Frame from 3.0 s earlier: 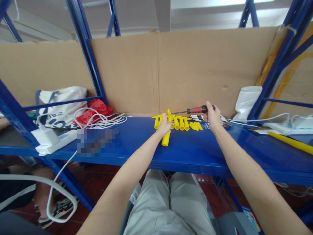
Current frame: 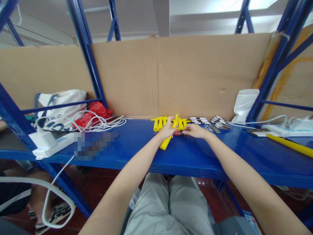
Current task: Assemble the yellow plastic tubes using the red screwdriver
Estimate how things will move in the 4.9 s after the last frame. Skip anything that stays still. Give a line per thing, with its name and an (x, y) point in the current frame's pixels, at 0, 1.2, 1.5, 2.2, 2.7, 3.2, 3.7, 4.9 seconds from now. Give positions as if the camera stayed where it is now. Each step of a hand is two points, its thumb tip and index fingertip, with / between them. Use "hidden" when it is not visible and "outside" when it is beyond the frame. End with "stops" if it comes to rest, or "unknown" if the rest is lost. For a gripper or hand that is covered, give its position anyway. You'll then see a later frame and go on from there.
left hand: (176, 130)/(176, 120) (180, 133)/(181, 122) (179, 131)/(179, 120) (178, 127)/(174, 117) (179, 125)/(176, 119) (183, 125)/(184, 121) (182, 126)/(182, 122) (183, 131)/(182, 118)
right hand: (183, 132)/(185, 133) (183, 122)/(184, 123) (183, 122)/(184, 122) (211, 127)/(210, 130) (203, 121)/(202, 122) (185, 118)/(182, 122) unknown

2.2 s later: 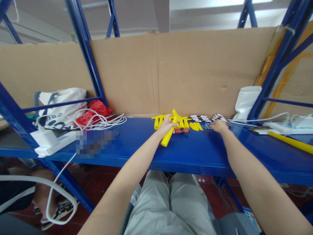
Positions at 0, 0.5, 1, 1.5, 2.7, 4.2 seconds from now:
left hand: (178, 125)/(174, 115) (180, 123)/(177, 116) (184, 123)/(184, 118) (183, 123)/(183, 120) (183, 129)/(183, 116) (175, 131)/(187, 125)
right hand: (212, 125)/(211, 128) (204, 118)/(203, 120) (186, 116)/(183, 120) unknown

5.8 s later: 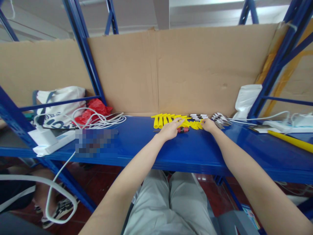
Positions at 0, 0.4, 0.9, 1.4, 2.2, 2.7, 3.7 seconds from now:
yellow T-shaped plastic tube: (170, 129) (170, 129) (170, 129) (168, 128) (185, 116) (189, 118) (152, 119)
left hand: (175, 129)/(184, 120) (175, 129)/(185, 120) (174, 128)/(184, 119) (173, 127)/(180, 115) (179, 127)/(186, 121) (185, 129)/(189, 124) (153, 121)/(154, 117)
right hand: (201, 124)/(199, 123) (199, 124)/(197, 123) (192, 119)/(191, 118) (178, 124)/(175, 119) (195, 110)/(193, 108) (202, 109)/(201, 108) (190, 118)/(186, 113)

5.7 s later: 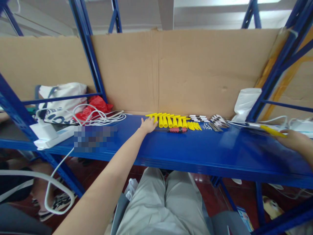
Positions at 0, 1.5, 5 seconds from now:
yellow T-shaped plastic tube: (274, 132) (182, 121) (169, 124)
black and white packaging card: (254, 126) (181, 114) hidden
left hand: (157, 121)/(155, 119) (176, 115)/(177, 113) (173, 116)/(175, 117)
right hand: (264, 131)/(270, 134) (187, 116)/(187, 119) (214, 116)/(212, 115)

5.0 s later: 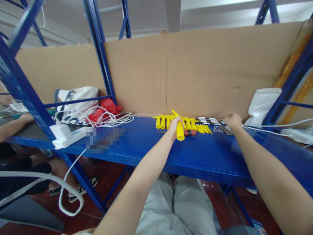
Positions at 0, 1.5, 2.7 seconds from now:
red and black screwdriver: (188, 133) (198, 118) (207, 111)
left hand: (182, 118)/(184, 119) (182, 123)/(181, 122) (183, 125)/(181, 124)
right hand: (226, 119)/(224, 117) (203, 109)/(206, 111) (221, 100)/(219, 106)

